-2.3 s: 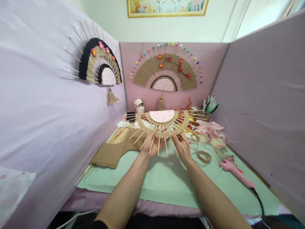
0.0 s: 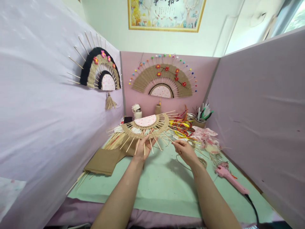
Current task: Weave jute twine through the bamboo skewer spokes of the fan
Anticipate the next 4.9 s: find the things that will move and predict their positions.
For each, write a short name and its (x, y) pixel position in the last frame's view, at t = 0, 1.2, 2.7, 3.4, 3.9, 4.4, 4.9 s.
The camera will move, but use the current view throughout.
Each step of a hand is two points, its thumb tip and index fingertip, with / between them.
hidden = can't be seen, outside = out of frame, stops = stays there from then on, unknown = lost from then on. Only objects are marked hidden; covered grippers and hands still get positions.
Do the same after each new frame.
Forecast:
half-woven bamboo skewer fan: (146, 127) (156, 129) (147, 128) (147, 128) (160, 132) (164, 133) (167, 132)
left hand: (150, 135)/(147, 127) (149, 139)/(153, 129) (147, 143)/(148, 128) (147, 142)/(148, 128) (152, 146)/(157, 131) (151, 141)/(159, 134) (151, 139)/(157, 134)
right hand: (173, 142)/(173, 144) (175, 141)/(175, 144) (175, 144)/(174, 146) (178, 140)/(178, 141) (182, 137)/(183, 139) (184, 136)/(180, 139) (182, 135)/(178, 137)

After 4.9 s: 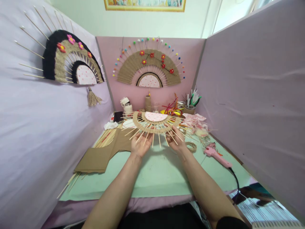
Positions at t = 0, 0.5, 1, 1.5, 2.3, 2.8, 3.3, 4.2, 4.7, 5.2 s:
half-woven bamboo skewer fan: (156, 123) (157, 122) (148, 122) (146, 121) (140, 121) (134, 121) (133, 121) (150, 121) (149, 123) (154, 125)
left hand: (141, 132)/(147, 126) (147, 131)/(152, 126) (143, 130)/(145, 123) (144, 133)/(143, 122) (141, 132)/(139, 122) (140, 131)/(134, 120) (140, 130)/(134, 120) (145, 134)/(147, 123) (137, 129)/(145, 124) (137, 128)/(146, 126)
right hand: (171, 124)/(168, 126) (170, 125)/(165, 127) (163, 131)/(161, 128) (163, 133)/(164, 128) (161, 138)/(161, 138) (166, 136)/(165, 139) (164, 139)/(162, 142) (172, 128)/(175, 133) (173, 127)/(171, 128) (170, 127)/(170, 134)

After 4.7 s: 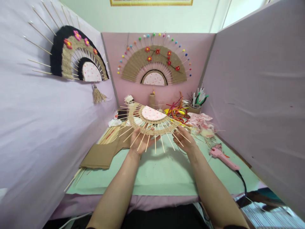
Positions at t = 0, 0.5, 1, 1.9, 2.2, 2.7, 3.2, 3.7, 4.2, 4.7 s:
half-woven bamboo skewer fan: (153, 122) (158, 124) (157, 122) (145, 120) (143, 119) (136, 120) (142, 120) (157, 124) (167, 130) (167, 130)
coiled jute twine with loose strand: (194, 147) (193, 148) (189, 147) hidden hidden hidden (181, 150) hidden hidden hidden
left hand: (142, 127)/(149, 122) (141, 126)/(150, 124) (151, 129)/(154, 123) (149, 129)/(146, 119) (148, 129)/(145, 119) (145, 128)/(140, 119) (147, 129)/(145, 120) (153, 135)/(157, 129) (154, 135)/(164, 133) (162, 141)/(170, 137)
right hand: (178, 126)/(176, 128) (175, 126)/(175, 133) (175, 127)/(169, 129) (172, 131)/(172, 127) (174, 130)/(174, 125) (169, 145)/(167, 146) (174, 130)/(174, 133) (176, 129)/(178, 132) (176, 128)/(174, 131) (175, 129)/(172, 130)

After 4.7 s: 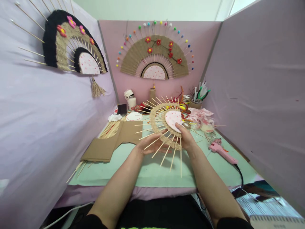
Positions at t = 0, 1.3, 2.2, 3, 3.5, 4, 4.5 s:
half-woven bamboo skewer fan: (167, 125) (148, 118) (138, 118) (138, 117) (151, 119) (156, 121) (143, 107)
left hand: (161, 135)/(170, 131) (154, 126)/(154, 120) (149, 123)/(147, 118) (151, 124)/(149, 118) (158, 130)/(158, 122) (157, 129)/(163, 124) (128, 110)/(143, 106)
right hand: (175, 123)/(172, 125) (181, 121)/(176, 122) (174, 135)/(172, 129) (177, 130)/(176, 125) (179, 128)/(179, 130) (169, 133)/(167, 134) (146, 122)/(144, 122)

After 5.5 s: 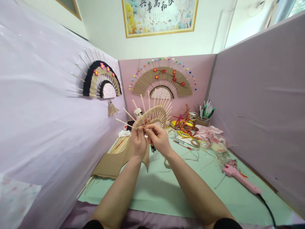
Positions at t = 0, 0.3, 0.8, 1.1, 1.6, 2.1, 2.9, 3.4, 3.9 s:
half-woven bamboo skewer fan: (152, 116) (164, 111) (161, 126) (165, 124) (158, 126) (162, 155) (162, 162) stops
coiled jute twine with loose strand: (168, 163) (170, 162) (173, 162) (173, 162) (183, 165) (205, 172) (204, 172) (204, 172) (201, 173)
right hand: (146, 129)/(145, 130) (163, 121)/(162, 122) (175, 113)/(174, 115) (186, 109)/(184, 111) (207, 126)/(205, 128) (229, 126)/(234, 138) (193, 142)/(197, 145) (189, 149)/(184, 147) (179, 133)/(177, 134)

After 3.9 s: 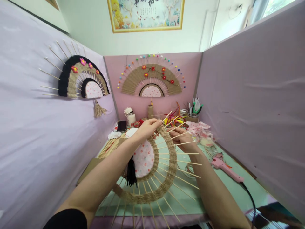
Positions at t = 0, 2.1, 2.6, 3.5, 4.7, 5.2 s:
coiled jute twine with loose strand: (191, 170) (189, 169) (189, 165) hidden (185, 162) (179, 162)
left hand: (164, 121)/(163, 126) (151, 128)/(155, 124) (149, 129)/(153, 125) (139, 128)/(145, 124) unknown
right hand: (169, 132)/(167, 132) (169, 137)/(168, 139) (175, 122)/(173, 120) unknown

